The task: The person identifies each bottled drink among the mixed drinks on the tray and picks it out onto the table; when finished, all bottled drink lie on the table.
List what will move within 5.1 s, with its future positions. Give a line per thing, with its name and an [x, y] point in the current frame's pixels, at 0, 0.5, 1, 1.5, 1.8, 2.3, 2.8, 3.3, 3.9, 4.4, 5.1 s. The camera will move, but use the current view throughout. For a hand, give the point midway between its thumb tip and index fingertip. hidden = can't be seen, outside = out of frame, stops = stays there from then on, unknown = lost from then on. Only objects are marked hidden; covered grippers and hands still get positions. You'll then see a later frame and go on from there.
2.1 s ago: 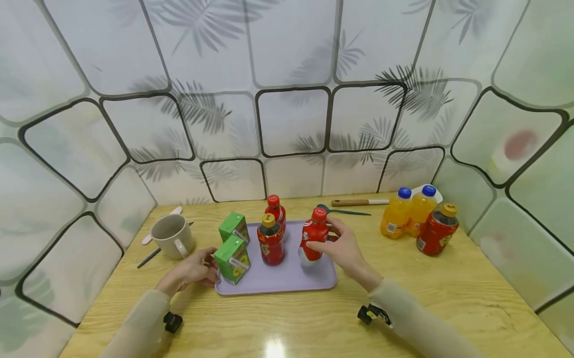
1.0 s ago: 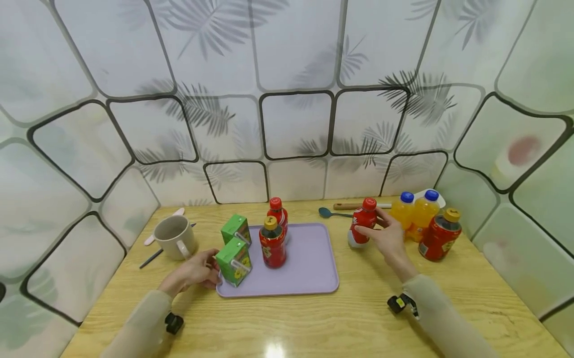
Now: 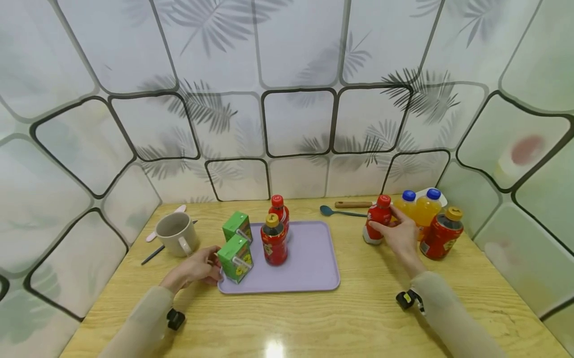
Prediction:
red-labeled tea bottle with yellow cap: [274, 241] [274, 241] [274, 241] [274, 241] [274, 241] [274, 241] [274, 241] [274, 241] [273, 240] [277, 242] [293, 242]
right hand: [381, 211] [382, 211] [383, 211] [386, 211] [375, 213] [340, 222] [311, 232] [291, 234] [275, 229] [275, 230] [292, 228]

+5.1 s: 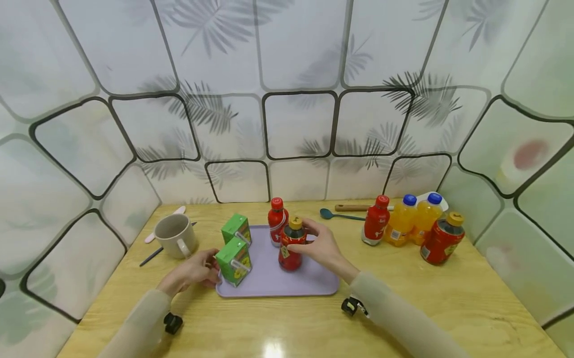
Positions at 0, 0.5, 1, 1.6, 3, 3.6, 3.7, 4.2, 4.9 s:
red-labeled tea bottle with yellow cap: [292, 245] [318, 242] [335, 240] [356, 240] [399, 243] [412, 241] stops
right hand: [292, 231] [319, 229] [338, 226] [361, 225] [409, 229] [419, 228] [419, 229] [421, 227] [423, 227]

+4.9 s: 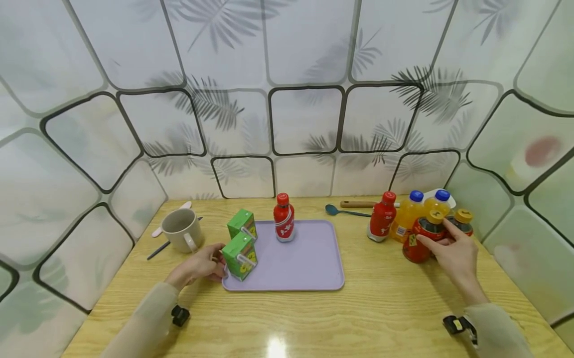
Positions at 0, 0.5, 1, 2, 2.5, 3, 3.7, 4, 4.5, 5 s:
red bottle with red cap: [284, 218] [284, 218] [284, 218] [284, 218] [284, 218] [284, 218] [284, 219] [284, 218] [287, 221] [302, 226]
right hand: [431, 224] [437, 219] [422, 220] [331, 235] [307, 230] [293, 217] [283, 208] [281, 210] [285, 212] [301, 216]

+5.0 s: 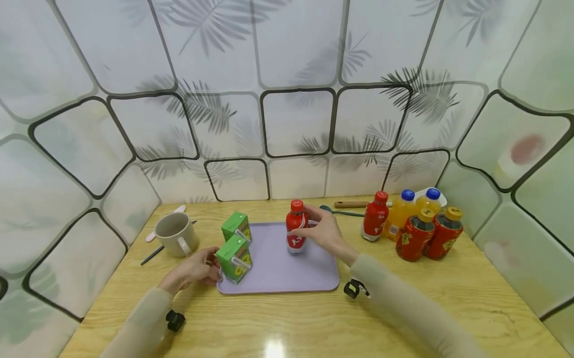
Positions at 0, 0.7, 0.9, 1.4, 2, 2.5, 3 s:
red bottle with red cap: [296, 227] [344, 226] [356, 231] [374, 234] [384, 239] [388, 237] hidden
right hand: [295, 217] [345, 216] [359, 219] [376, 221] [386, 228] [391, 227] unknown

